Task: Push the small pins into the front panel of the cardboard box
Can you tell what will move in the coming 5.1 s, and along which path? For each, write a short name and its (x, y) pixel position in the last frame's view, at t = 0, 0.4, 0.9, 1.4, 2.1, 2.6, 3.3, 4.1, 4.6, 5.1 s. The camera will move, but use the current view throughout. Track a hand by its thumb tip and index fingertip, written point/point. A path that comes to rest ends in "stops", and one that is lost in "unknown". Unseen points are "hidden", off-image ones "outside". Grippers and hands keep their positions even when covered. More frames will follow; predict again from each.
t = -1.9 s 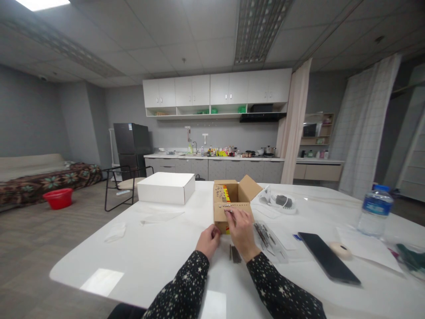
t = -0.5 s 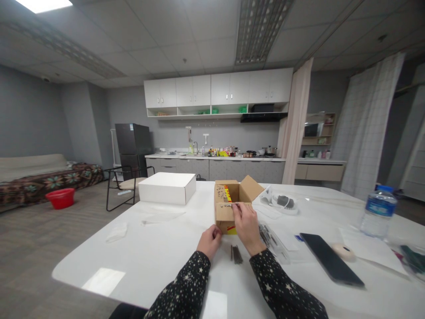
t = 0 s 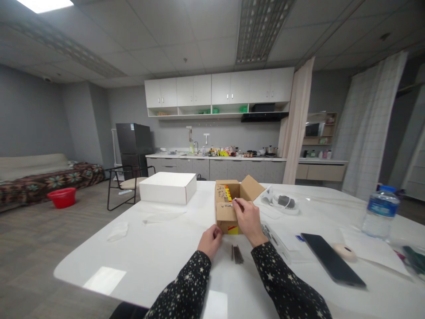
right hand: (234, 202)/(232, 203) (234, 200)/(231, 200) (233, 200)/(230, 199) (234, 201)/(232, 201) (234, 201)/(231, 201) (234, 202)/(231, 203) (235, 202)/(231, 193) (233, 204)/(228, 202) (234, 208)/(231, 203) (234, 212)/(231, 203)

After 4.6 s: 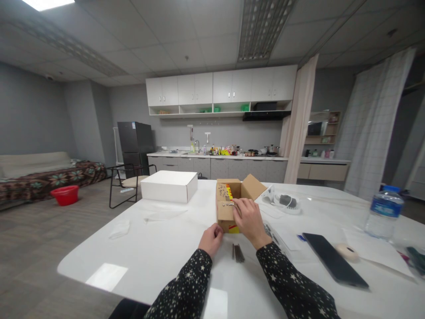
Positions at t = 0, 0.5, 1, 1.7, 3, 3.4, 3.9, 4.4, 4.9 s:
right hand: (235, 207)/(232, 201) (235, 211)/(233, 202) (232, 215)/(235, 203) (235, 217)/(234, 205) (228, 249)/(227, 246) (229, 250)/(227, 245) (232, 249)/(232, 243) (233, 254)/(234, 245) (235, 260)/(233, 246)

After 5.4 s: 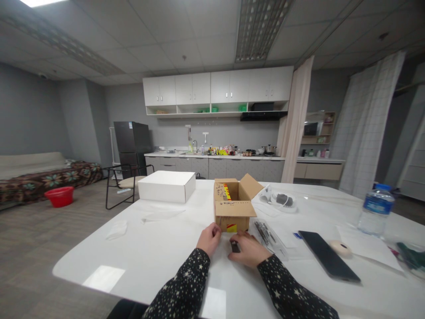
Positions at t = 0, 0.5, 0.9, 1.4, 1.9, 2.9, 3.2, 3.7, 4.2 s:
small metal pin: hidden (232, 246) (232, 245) (231, 238) (232, 234) (234, 236) (234, 236) (234, 233) (234, 231)
right hand: (233, 256)/(230, 245) (235, 254)/(231, 246) (232, 248)/(233, 248) (232, 238)/(232, 245) (233, 231)/(232, 237) (235, 229)/(234, 232) (236, 230)/(234, 231) (235, 234)/(234, 234) (235, 236)/(233, 237)

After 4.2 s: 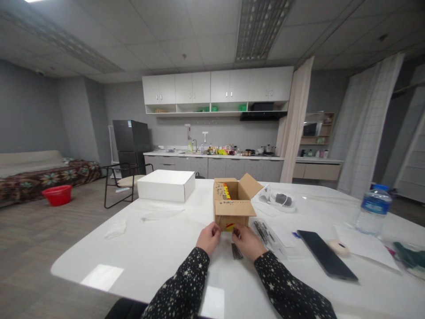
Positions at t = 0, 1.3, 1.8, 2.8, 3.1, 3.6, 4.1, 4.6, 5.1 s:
small metal pin: (234, 230) (244, 213) (241, 212) (240, 203) (239, 201) (235, 201) stops
right hand: (234, 235)/(233, 236) (244, 216)/(242, 214) (240, 214)/(239, 211) (240, 205)/(238, 204) (239, 202)/(237, 204) (235, 202)/(233, 204) (237, 201)/(236, 203) stops

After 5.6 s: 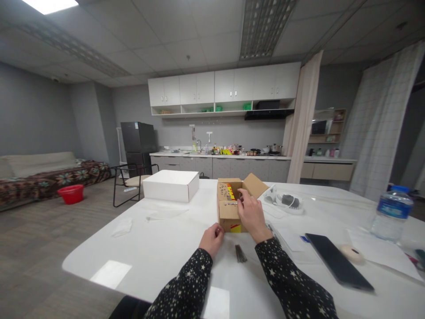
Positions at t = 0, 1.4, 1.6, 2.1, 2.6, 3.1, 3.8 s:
right hand: (240, 200)/(238, 191) (239, 205)/(236, 197) (238, 207)/(236, 200) (237, 210)/(235, 203) (237, 213)/(237, 203) (231, 225)/(225, 221) (233, 243)/(233, 241)

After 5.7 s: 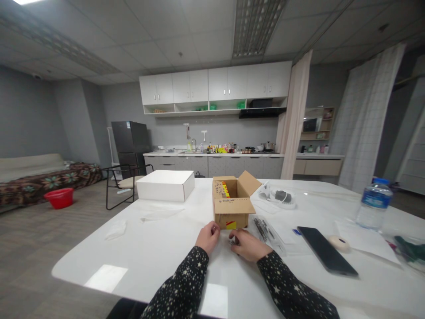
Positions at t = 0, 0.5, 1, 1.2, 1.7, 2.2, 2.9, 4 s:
small metal pin: (232, 242) (228, 246) (227, 248) (227, 249) (226, 250) (226, 237) (238, 224) (235, 233)
right hand: (235, 248)/(230, 240) (235, 249)/(233, 249) (235, 251)/(233, 250) (234, 251)/(233, 250) (231, 251)/(232, 250) (231, 240)/(232, 242) (238, 228)/(236, 230) (238, 237)/(235, 238)

